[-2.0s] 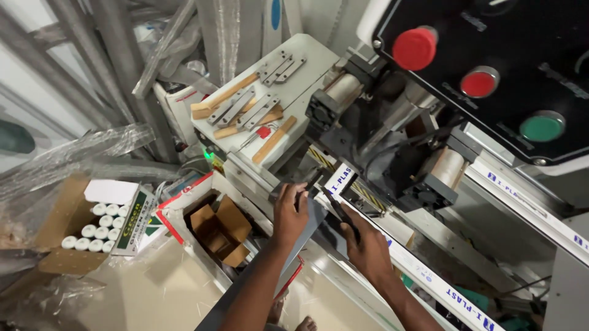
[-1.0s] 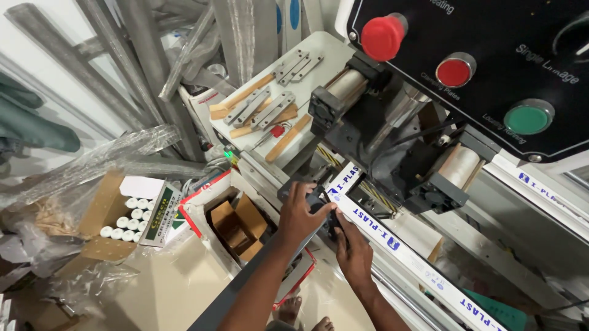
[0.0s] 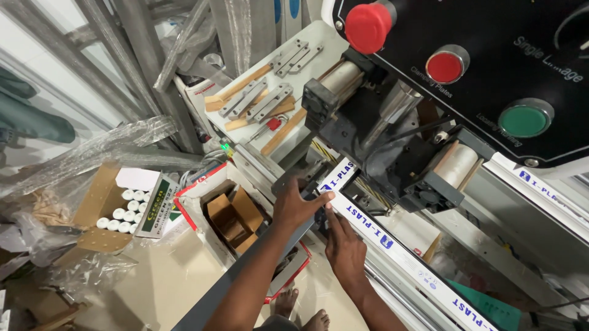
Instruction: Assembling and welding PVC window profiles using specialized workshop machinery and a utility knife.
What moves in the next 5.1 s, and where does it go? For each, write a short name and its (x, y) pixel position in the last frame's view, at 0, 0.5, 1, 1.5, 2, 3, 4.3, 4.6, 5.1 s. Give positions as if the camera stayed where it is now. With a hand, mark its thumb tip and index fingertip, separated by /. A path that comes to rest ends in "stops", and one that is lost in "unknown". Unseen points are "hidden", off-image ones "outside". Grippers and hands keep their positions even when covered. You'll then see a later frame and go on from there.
left hand: (332, 196)/(302, 179) (331, 194)/(313, 185) (316, 180)/(294, 174) (319, 181)/(295, 173) (293, 172)/(295, 174) (317, 184)/(298, 178) stops

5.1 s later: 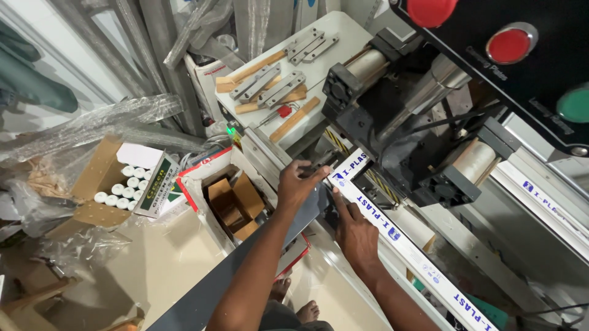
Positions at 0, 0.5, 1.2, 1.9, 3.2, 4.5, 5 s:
black utility knife: (333, 200) (331, 200) (361, 275) outside outside outside outside
left hand: (329, 171)/(308, 165) (326, 168)/(297, 156) (330, 184)/(326, 177) (373, 237)/(371, 227) outside outside outside
right hand: (343, 221)/(337, 189) (335, 215)/(334, 185) (357, 286)/(367, 266) outside outside outside outside

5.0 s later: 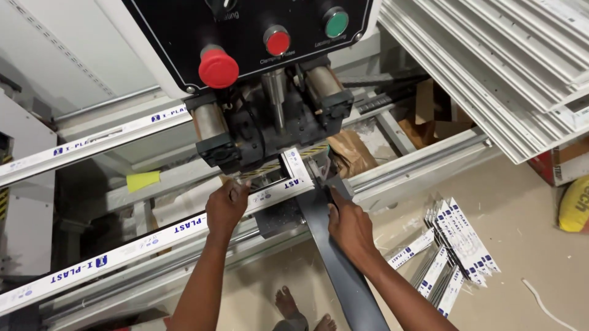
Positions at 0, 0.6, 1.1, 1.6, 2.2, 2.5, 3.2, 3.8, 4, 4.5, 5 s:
left hand: (250, 184)/(237, 196) (254, 186)/(239, 199) (253, 186)/(239, 197) (252, 186)/(239, 197) (247, 188)/(240, 196) (244, 191)/(241, 195) (303, 205)/(298, 187) (309, 191)/(310, 180) (310, 190)/(306, 181) stops
right hand: (332, 207)/(333, 187) (324, 203)/(323, 187) (324, 202)/(322, 186) (325, 206)/(322, 185) (329, 213)/(326, 189) (324, 208)/(320, 186) (336, 213)/(344, 194) (335, 210)/(338, 193) (331, 203)/(335, 180) (324, 201)/(325, 184) (326, 205)/(323, 187)

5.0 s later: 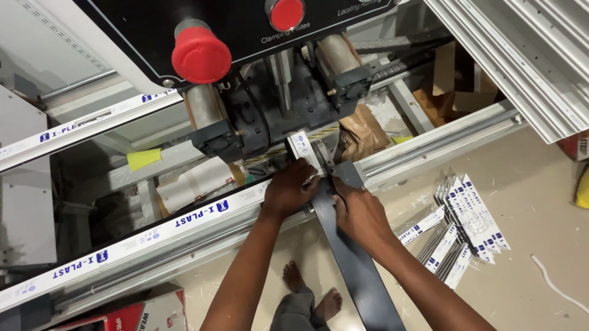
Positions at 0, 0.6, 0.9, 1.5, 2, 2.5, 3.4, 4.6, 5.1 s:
black utility knife: (332, 184) (334, 183) (332, 183) (352, 196) (334, 185) (332, 183) (332, 187) (329, 183) (334, 199)
left hand: (318, 179)/(314, 175) (317, 180)/(314, 175) (318, 178)/(315, 175) (318, 180)/(324, 169) (312, 175)/(315, 158) (310, 172)/(312, 156) (309, 164)/(312, 156) (310, 162)/(313, 159) (310, 170)/(318, 157)
right hand: (338, 199)/(334, 178) (339, 205)/(337, 180) (336, 202)/(334, 177) (348, 206)/(358, 186) (337, 202)/(338, 179) (334, 204)/(336, 181) (333, 210)/(334, 183) (336, 208)/(334, 176) (333, 218)/(338, 190)

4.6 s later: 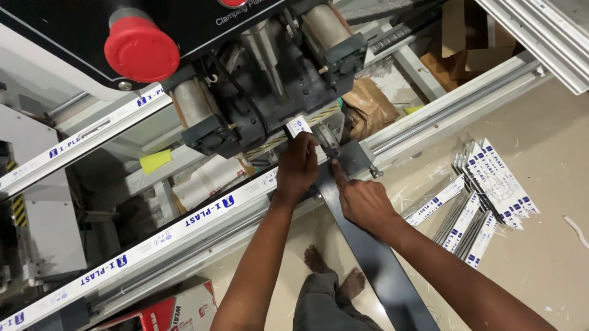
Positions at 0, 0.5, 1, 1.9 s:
black utility knife: (335, 165) (341, 182) (342, 180) (383, 228)
left hand: (312, 147)/(314, 143) (312, 155)/(319, 140) (312, 155)/(320, 142) (325, 162)/(328, 149)
right hand: (344, 191)/(339, 158) (342, 202)/(344, 173) (345, 200)/(345, 170) (378, 240)/(390, 212)

